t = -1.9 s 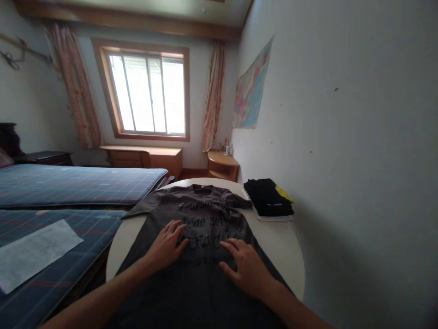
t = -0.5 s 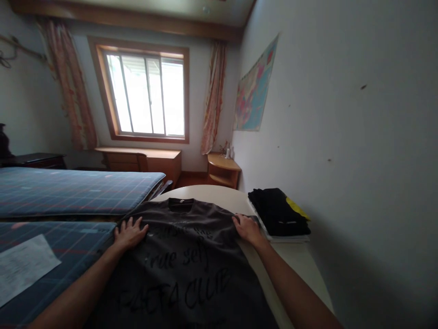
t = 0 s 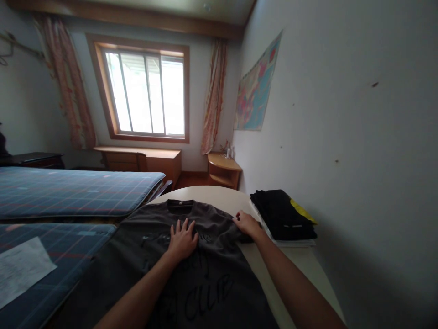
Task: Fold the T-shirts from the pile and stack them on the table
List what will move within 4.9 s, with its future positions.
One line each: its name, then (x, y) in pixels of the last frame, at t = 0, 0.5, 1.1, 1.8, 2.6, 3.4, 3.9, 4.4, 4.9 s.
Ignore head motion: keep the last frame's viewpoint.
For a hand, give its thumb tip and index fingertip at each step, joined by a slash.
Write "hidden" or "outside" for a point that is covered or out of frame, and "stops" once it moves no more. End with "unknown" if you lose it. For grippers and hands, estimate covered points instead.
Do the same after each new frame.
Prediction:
left hand: (195, 234)/(193, 220) (197, 229)/(195, 220) (200, 234)/(197, 224) (201, 236)/(199, 223) (201, 236)/(199, 224) (201, 236)/(198, 223) (202, 236)/(202, 223) (201, 234)/(200, 223) (205, 236)/(203, 226)
right hand: (234, 219)/(237, 220) (238, 203)/(238, 199) (243, 219)/(244, 213) (233, 201)/(238, 199) (223, 226)/(222, 222) (225, 209)/(225, 207) (232, 233)/(227, 228) (220, 221)/(221, 217) (213, 224)/(217, 214)

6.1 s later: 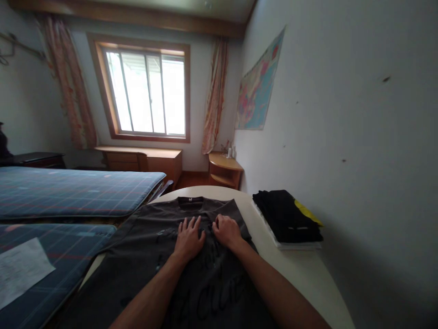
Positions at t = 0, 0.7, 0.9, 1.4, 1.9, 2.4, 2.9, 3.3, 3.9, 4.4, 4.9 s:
dark gray printed T-shirt: (192, 277) (192, 277) (191, 278) (192, 277) (191, 276) (183, 278) (183, 283) (181, 283) (174, 282) (176, 275) (176, 262)
left hand: (203, 232)/(200, 217) (217, 245)/(228, 238) (222, 244)/(230, 241) (225, 240)/(226, 230) (225, 245)/(223, 228) (210, 223)/(210, 212) (219, 228)/(219, 218) (216, 219)/(220, 221) (194, 219)/(197, 210) (203, 210)/(207, 204) (211, 199)/(213, 201)
right hand: (215, 222)/(217, 222) (240, 221)/(239, 218) (244, 224)/(240, 221) (244, 230)/(241, 222) (244, 229)/(247, 230) (220, 248)/(215, 227) (232, 296)/(227, 270) (250, 310)/(238, 288) outside (214, 271)/(210, 265) (216, 274)/(208, 268)

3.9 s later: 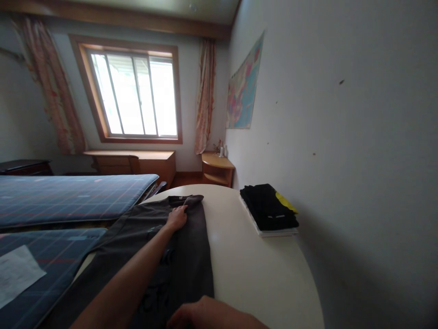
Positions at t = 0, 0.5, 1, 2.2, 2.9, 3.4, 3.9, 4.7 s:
dark gray printed T-shirt: (163, 272) (165, 267) (166, 257) (162, 270) (176, 267) (205, 257) (202, 269) (194, 281)
left hand: (184, 215)/(187, 207) (192, 206)/(197, 201) (200, 196)/(203, 197) (185, 221)/(185, 210) (201, 233)/(199, 220) (226, 220)/(222, 210) (210, 241)/(207, 226) (208, 274)/(223, 267)
right hand: outside (200, 258)/(197, 254) (202, 261)/(195, 257) (202, 244)/(202, 233) (217, 229)/(214, 222) (238, 220)/(235, 213) (237, 284)/(244, 284) (226, 298)/(216, 288)

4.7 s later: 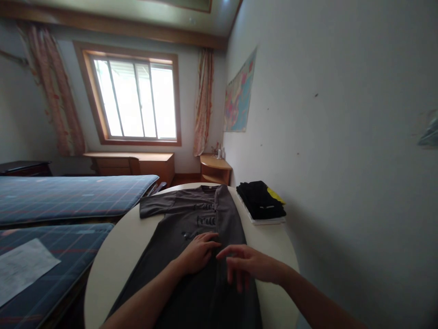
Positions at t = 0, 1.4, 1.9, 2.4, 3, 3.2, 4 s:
dark gray printed T-shirt: (198, 258) (201, 254) (197, 253) (196, 249) (201, 245) stops
right hand: (225, 260)/(217, 258) (237, 231)/(236, 223) (217, 221)/(222, 214) (216, 223)/(221, 213) (216, 222)/(221, 213) (216, 222)/(221, 213) (190, 216)/(188, 215)

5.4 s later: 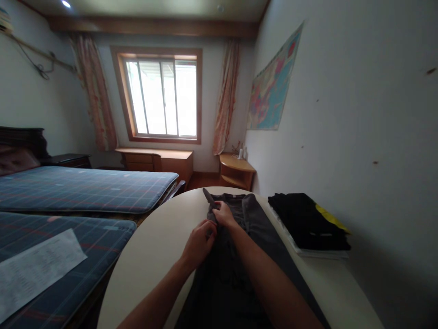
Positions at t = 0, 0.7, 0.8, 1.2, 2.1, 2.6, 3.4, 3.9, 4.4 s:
dark gray printed T-shirt: (235, 265) (245, 263) (245, 264) (243, 261) (238, 257) (243, 266) (245, 268) (242, 266) (244, 264)
left hand: (212, 234)/(216, 234) (239, 274)/(242, 252) (239, 274)/(242, 252) (229, 263)/(236, 245) (232, 266)/(228, 247) (228, 271)/(225, 253) (222, 275)/(224, 256) (228, 296)/(233, 274) outside/(260, 324)
right hand: (215, 210)/(215, 203) (239, 220)/(236, 212) (239, 226)/(238, 217) (239, 241)/(240, 227) (244, 240)/(240, 230) outside outside (249, 274)/(235, 247) (249, 263)/(236, 258)

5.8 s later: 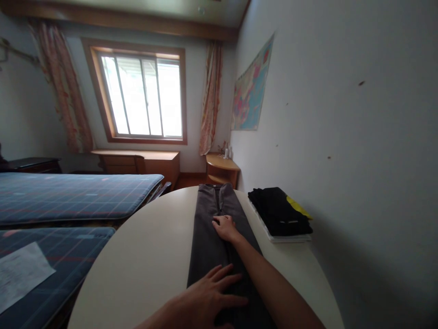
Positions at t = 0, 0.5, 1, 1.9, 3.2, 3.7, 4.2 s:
dark gray printed T-shirt: (222, 250) (222, 248) (224, 252) (228, 259) (227, 258) (228, 255) (225, 232)
left hand: outside/(251, 303) (232, 323)/(251, 301) outside/(231, 303) outside outside (187, 278)/(195, 274) (196, 206)/(199, 205)
right hand: (213, 222)/(213, 218) (213, 223)/(213, 215) (229, 268)/(226, 250) outside outside (276, 285)/(265, 276) (242, 207)/(239, 200)

